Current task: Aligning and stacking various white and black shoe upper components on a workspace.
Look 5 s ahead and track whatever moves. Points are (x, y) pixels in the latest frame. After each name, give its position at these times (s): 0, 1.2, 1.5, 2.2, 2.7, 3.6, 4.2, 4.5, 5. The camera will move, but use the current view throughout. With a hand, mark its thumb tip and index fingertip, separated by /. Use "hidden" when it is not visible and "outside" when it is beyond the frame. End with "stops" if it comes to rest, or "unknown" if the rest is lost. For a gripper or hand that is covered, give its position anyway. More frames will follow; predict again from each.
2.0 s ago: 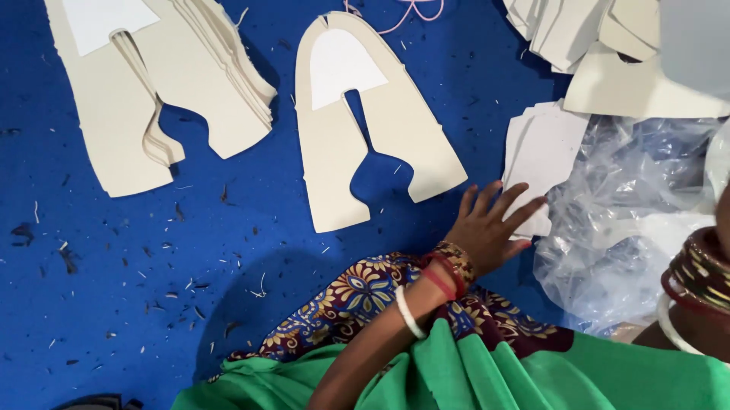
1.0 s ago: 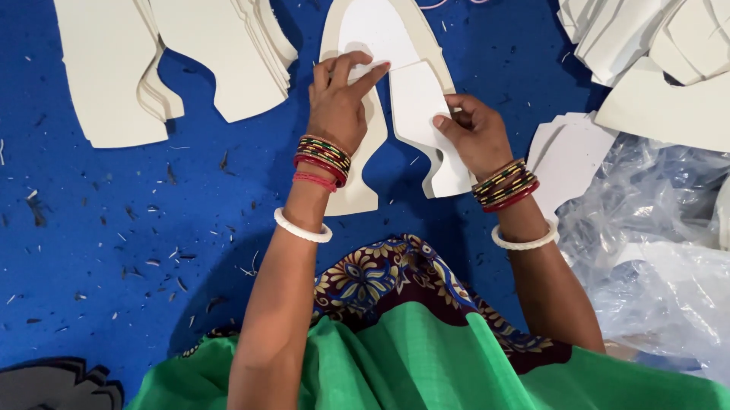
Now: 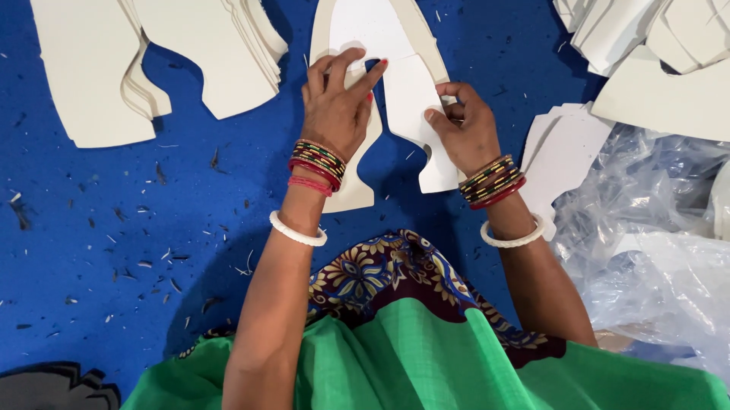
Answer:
white shoe side lining piece: (417, 116) (417, 114) (408, 122) (459, 119) stops
white shoe side lining piece: hidden hidden hidden hidden hidden (616, 37) (349, 134) (354, 124) (353, 123)
left hand: (362, 100)/(386, 66) (391, 114)/(381, 63) (389, 115)/(380, 67) (392, 118)/(387, 68) (392, 112)/(390, 69) (354, 141)/(344, 88) (330, 145)/(317, 105) (339, 138)/(326, 97) (336, 134)/(327, 92)
right hand: (429, 113)/(439, 90) (427, 161)/(448, 97) (436, 173)/(442, 147) (418, 164)/(437, 129) (401, 126)/(430, 61) (664, 3)/outside (382, 61)/(378, 12) (384, 60)/(379, 12) (389, 62)/(381, 14)

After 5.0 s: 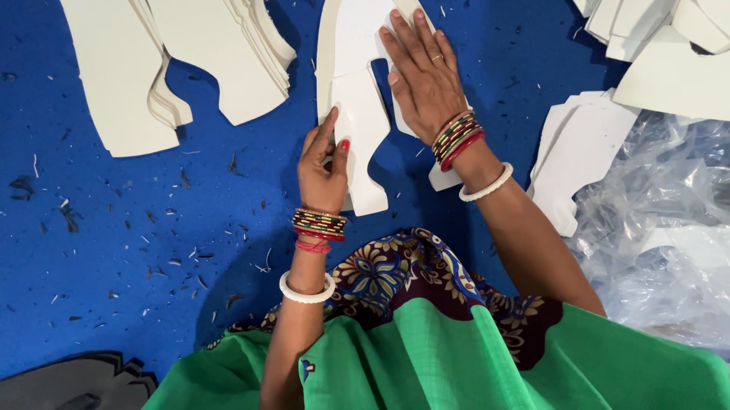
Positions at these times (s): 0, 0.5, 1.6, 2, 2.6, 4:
cream shoe upper with white toe patch: (162, 48) (162, 48) (162, 48) (162, 48) (162, 48) (368, 87)
left hand: (347, 146)/(335, 107) (344, 144)/(334, 105) (360, 194)/(352, 153) (371, 189)/(361, 162) (392, 181)/(348, 129) (278, 177)/(276, 159)
right hand: (393, 74)/(383, 30) (395, 73)/(383, 31) (362, 111)/(350, 67) (367, 107)/(347, 70) (349, 121)/(338, 69) (462, 97)/(456, 19)

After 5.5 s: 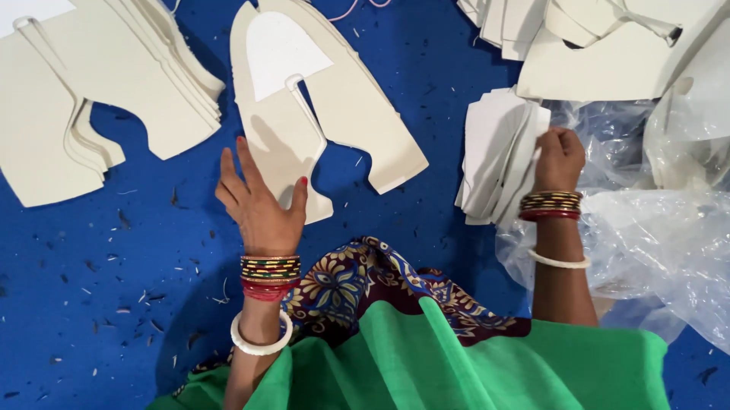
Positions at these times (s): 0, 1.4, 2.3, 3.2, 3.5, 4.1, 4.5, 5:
white shoe side lining piece: (522, 159) (632, 161) (342, 121) (340, 119) (340, 119) (336, 117) (342, 117) (346, 121)
left hand: (303, 183)/(242, 141) (467, 208)/(505, 170) (275, 118)/(286, 77) (274, 123)/(288, 72) (273, 122)/(286, 70) (291, 119)/(290, 81) (317, 128)/(290, 83) (315, 128)/(290, 86)
right hand: (541, 135)/(540, 133) (632, 129)/(654, 84) (351, 107)/(351, 87) (348, 110)/(349, 88) (347, 108)/(348, 87) (346, 109)/(346, 84) (355, 137)/(365, 84) (386, 168)/(378, 165)

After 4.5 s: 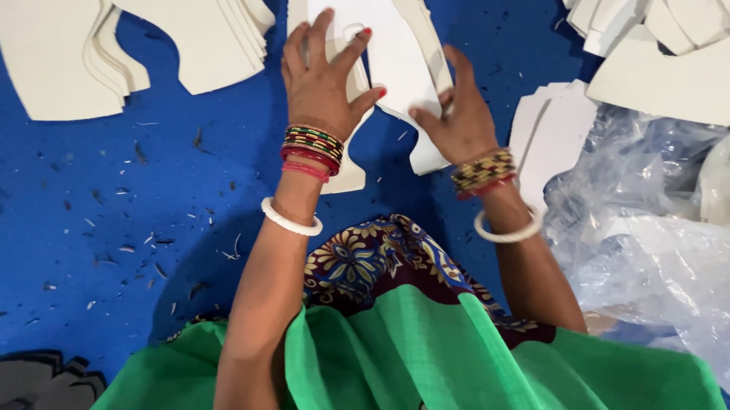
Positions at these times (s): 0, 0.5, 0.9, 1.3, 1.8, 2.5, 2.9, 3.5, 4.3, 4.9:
white shoe side lining piece: (408, 85) (410, 91) (409, 92) (426, 80) stops
white shoe side lining piece: hidden hidden hidden hidden hidden outside outside (446, 103) (343, 148) (356, 113)
white shoe side lining piece: hidden hidden hidden hidden hidden hidden hidden (493, 2) outside outside
left hand: (381, 92)/(369, 34) (378, 90)/(366, 38) (378, 90)/(367, 35) (379, 82)/(371, 28) (368, 68)/(369, 18) (326, 106)/(322, 66) (333, 115)/(332, 74) (391, 162)/(418, 145) (337, 136)/(281, 63) (361, 103)/(345, 48)
right hand: (419, 111)/(447, 55) (441, 152)/(432, 146) (437, 155)/(435, 144) (382, 98)/(413, 26) (444, 67)/(461, 13) outside outside (488, 107)/(506, 52) (488, 66)/(496, 34) (389, 41)/outside

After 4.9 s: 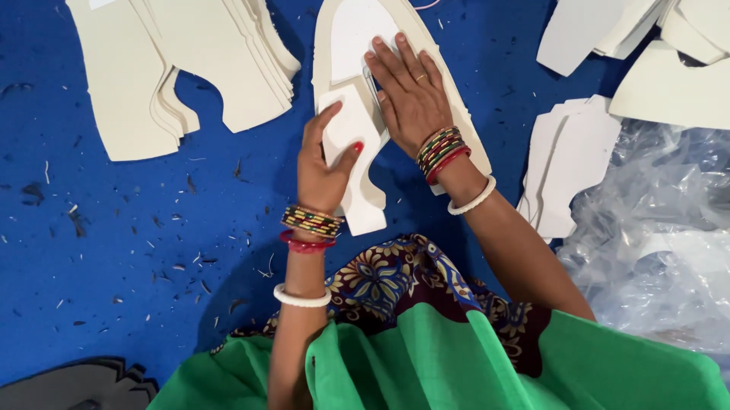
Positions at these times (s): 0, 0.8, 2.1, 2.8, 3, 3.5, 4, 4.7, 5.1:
white shoe side lining piece: (356, 157) (360, 141) stops
cream shoe upper with white toe patch: (165, 51) (165, 51) (165, 51) (165, 51) (165, 51) (165, 51) (165, 51) (111, 51) (406, 111)
left hand: (360, 148)/(340, 105) (371, 141)/(351, 90) (368, 138)/(349, 95) (359, 190)/(344, 157) (364, 188)/(350, 157) (392, 127)/(353, 81) (169, 87)/(128, 59) (202, 128)/(150, 94) (298, 182)/(268, 163)
right hand: (383, 94)/(369, 53) (386, 94)/(371, 54) (383, 102)/(361, 81) (381, 99)/(360, 78) (380, 99)/(359, 77) (389, 97)/(363, 75) (362, 122)/(352, 78) (384, 105)/(378, 64) (495, 57)/(417, 67)

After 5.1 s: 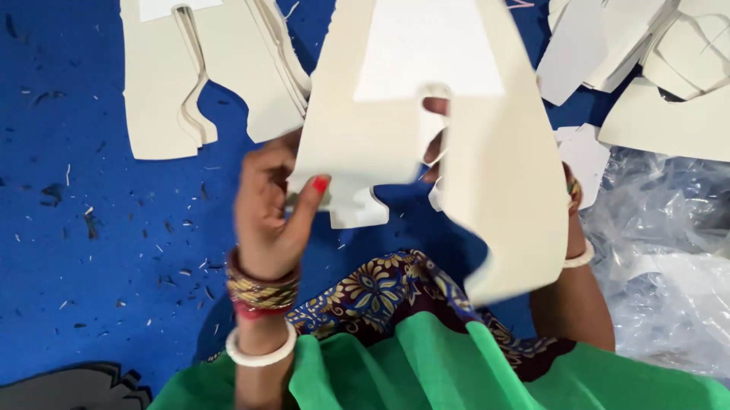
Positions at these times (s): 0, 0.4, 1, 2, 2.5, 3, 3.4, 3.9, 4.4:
white shoe side lining piece: (573, 48) (573, 48) (590, 48) (358, 152) (377, 143) (378, 139) (379, 140) (378, 135) (380, 134)
cream shoe upper with white toe patch: (436, 120) (383, 118) (402, 103) stops
left hand: (324, 186)/(299, 167) (342, 167)/(320, 137) (390, 182)/(330, 122) (342, 159)/(314, 119) (362, 153)/(336, 114) (363, 152)/(338, 114) (361, 154)/(337, 113) (360, 153)/(334, 109) (366, 150)/(330, 105)
right hand: (512, 76)/(435, 85) (440, 122)/(446, 101) (563, 77)/(638, 42) (391, 108)/(377, 76) (396, 107)/(381, 76) (402, 106)/(384, 77) (410, 100)/(392, 71) (392, 113)/(381, 76) (375, 131)/(367, 91)

